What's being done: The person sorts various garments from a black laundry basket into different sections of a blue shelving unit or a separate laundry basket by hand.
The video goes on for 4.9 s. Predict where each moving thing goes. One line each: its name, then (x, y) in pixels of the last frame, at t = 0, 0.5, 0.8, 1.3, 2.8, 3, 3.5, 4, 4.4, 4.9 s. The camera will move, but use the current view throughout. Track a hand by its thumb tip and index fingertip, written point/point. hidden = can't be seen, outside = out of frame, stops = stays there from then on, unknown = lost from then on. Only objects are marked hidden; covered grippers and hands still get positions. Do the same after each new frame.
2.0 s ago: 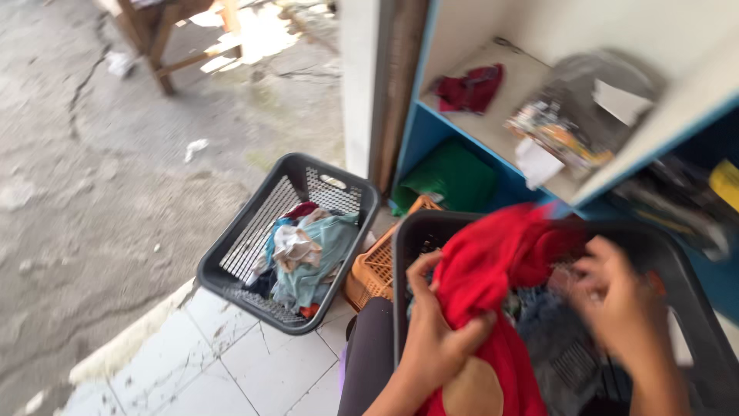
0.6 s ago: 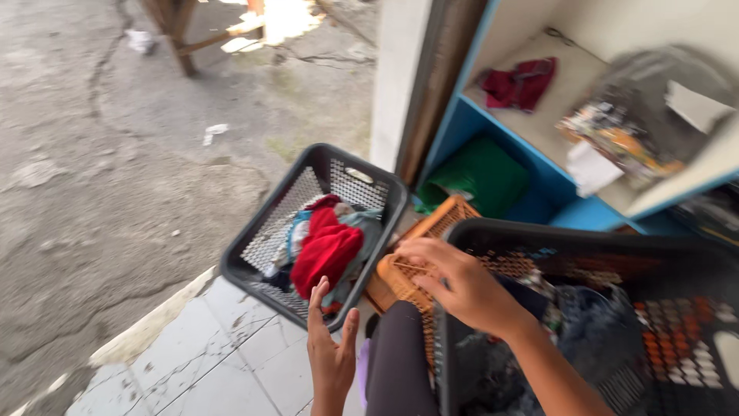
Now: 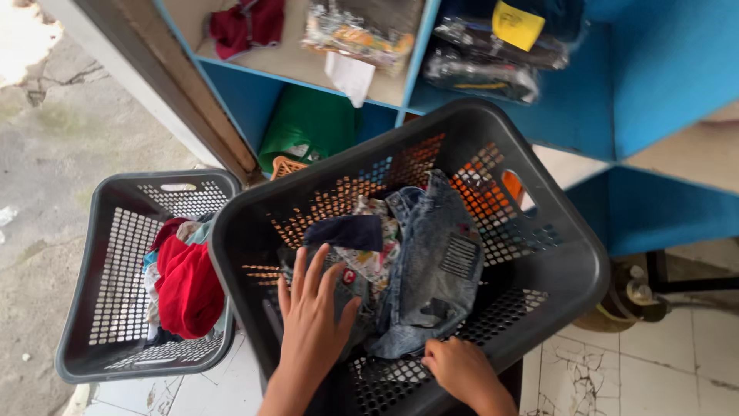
blue denim garment: (430, 268) (460, 284) (491, 323) (396, 298) (369, 267) stops
gray striped sweater with cream trim: hidden hidden (483, 275) (483, 275) (447, 243) (408, 305) (437, 301) (450, 316) (520, 305) (457, 336)
left hand: (356, 301)/(341, 265) (456, 263)/(438, 225) (460, 341)/(478, 314) (368, 301)/(364, 268) (414, 275)/(398, 257) (418, 272)/(413, 266) (436, 321)/(435, 307) (457, 289)/(456, 268) (491, 285)/(481, 266) (488, 334)/(452, 304)
right hand: (425, 363)/(434, 366) (391, 398)/(403, 393) (402, 402)/(410, 391) (517, 305)/(525, 304) (486, 258)/(521, 205) (408, 324)/(429, 264) (522, 263)/(538, 263) (559, 272)/(589, 267) outside (490, 318)/(495, 313)

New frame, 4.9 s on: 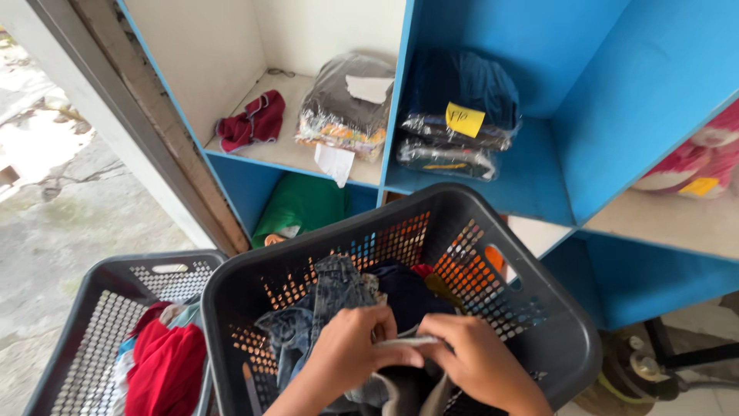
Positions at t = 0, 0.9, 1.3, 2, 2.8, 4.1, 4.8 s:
gray striped sweater with cream trim: (406, 376) (377, 348) (390, 348) (350, 349) (407, 328) (366, 341) (421, 354)
left hand: (419, 361)/(385, 339) (354, 299)/(373, 300) (393, 341)/(356, 273) (336, 327)/(348, 319) (343, 318)/(363, 299) (349, 347)/(360, 288) (399, 377)/(371, 337)
right hand: (419, 345)/(425, 341) (383, 350)/(389, 321) (411, 324)/(416, 324) (359, 363)/(372, 303) (466, 298)/(477, 279) (391, 354)/(399, 330) (459, 311)/(435, 309)

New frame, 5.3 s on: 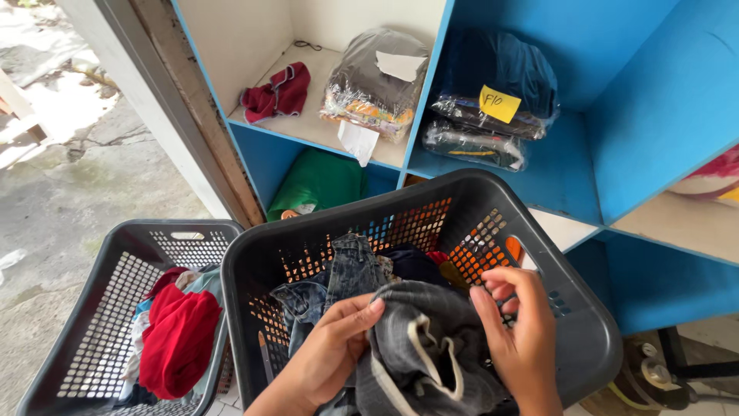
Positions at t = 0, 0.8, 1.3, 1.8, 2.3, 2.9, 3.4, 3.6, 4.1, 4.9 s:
gray striped sweater with cream trim: (421, 347) (398, 323) (479, 325) (424, 311) (379, 335) (387, 330) (396, 336) (398, 337) (403, 330) (381, 317)
left hand: (379, 299)/(403, 307) (391, 340)/(364, 267) (371, 356)/(349, 277) (388, 305)/(391, 274) (359, 276)/(376, 256) (419, 388)/(398, 303) (393, 366)/(398, 331) (389, 362)/(396, 330) (385, 303)/(396, 301) (416, 272)/(411, 254)
right hand: (474, 286)/(485, 278) (423, 336)/(424, 320) (510, 283)/(508, 267) (500, 282)/(497, 265) (399, 356)/(395, 311) (434, 343)/(418, 310) (432, 347)/(434, 321) (429, 341)/(430, 315) (451, 280)/(456, 264) (390, 313)/(385, 309)

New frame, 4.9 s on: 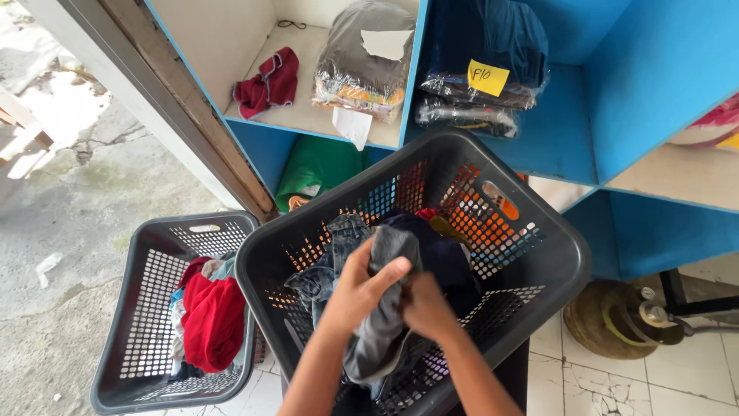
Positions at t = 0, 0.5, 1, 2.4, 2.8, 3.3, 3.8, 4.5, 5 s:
gray striped sweater with cream trim: (383, 300) (381, 213) (389, 260) (409, 306) (392, 302) (397, 291) (368, 267) (356, 270) (384, 261)
left hand: (409, 261)/(404, 243) (358, 210)/(343, 192) (411, 286)/(364, 264) (378, 296)/(391, 273) (371, 282)/(377, 249) (403, 297)/(405, 258) (374, 268)/(369, 238) (387, 277)/(380, 245) (368, 294)/(372, 237)
right hand: (394, 293)/(389, 290) (454, 202)/(454, 196) (422, 253)/(424, 249) (442, 256)/(434, 256) (439, 274)/(428, 274) (409, 274)/(407, 270) (382, 255)/(378, 255) (386, 264)/(380, 260) (458, 230)/(458, 224)

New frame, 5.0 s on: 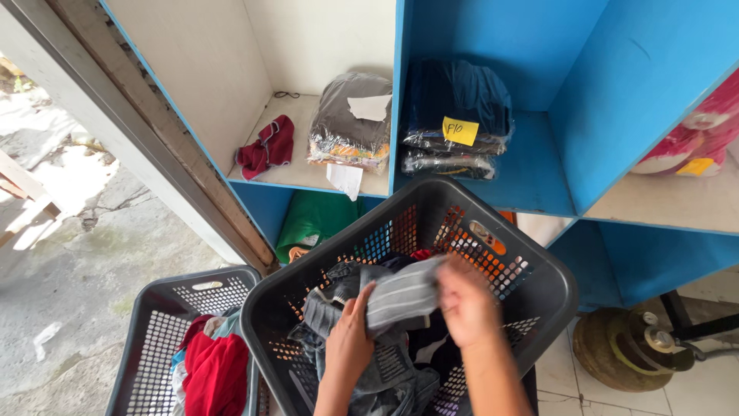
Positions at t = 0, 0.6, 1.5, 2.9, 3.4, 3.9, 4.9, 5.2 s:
gray striped sweater with cream trim: (381, 303) (359, 298) (372, 307) (370, 307) (363, 304) (388, 298) (371, 307) (362, 305)
left hand: (368, 337)/(369, 281) (390, 305)/(386, 297) (377, 310)/(371, 306) (371, 310)/(364, 297) (391, 320)/(376, 290) (347, 322)/(352, 297) (368, 308)/(383, 308) (395, 319)/(400, 316)
right hand: (446, 270)/(446, 264) (405, 299)/(401, 301) (415, 297)/(405, 296) (407, 315)/(401, 306) (395, 311)/(407, 310) (486, 290)/(486, 302) (420, 314)/(426, 293) (402, 324)/(413, 318)

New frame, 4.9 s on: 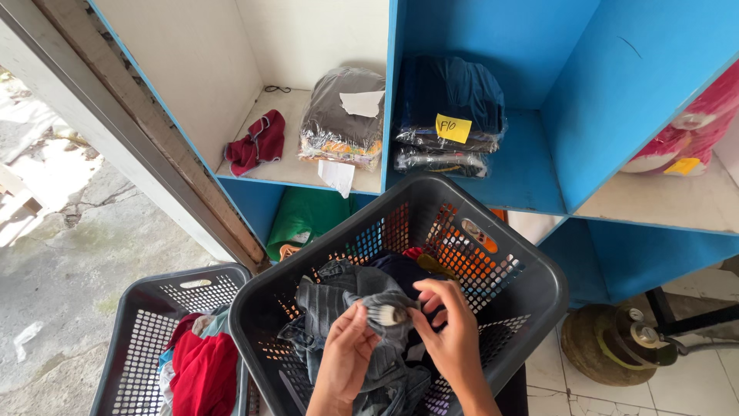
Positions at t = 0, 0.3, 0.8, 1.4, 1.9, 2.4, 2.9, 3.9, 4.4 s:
gray striped sweater with cream trim: (364, 306) (355, 304) (409, 306) (394, 344) (402, 311) (364, 321) (405, 315) (378, 330) (403, 314)
left hand: (360, 307)/(376, 307) (389, 317)/(393, 315) (376, 332)/(381, 308) (403, 305)/(394, 276) (375, 297)/(377, 300) (335, 296)/(353, 281) (414, 315)/(379, 307) (376, 309)/(385, 303) (371, 322)/(366, 296)
right hand: (413, 313)/(420, 291) (395, 323)/(407, 317) (649, 286)/(641, 279) (413, 310)/(423, 280) (430, 270)/(447, 244) (386, 307)/(384, 297) (443, 283)/(439, 279) (395, 338)/(388, 340) (484, 283)/(489, 266)

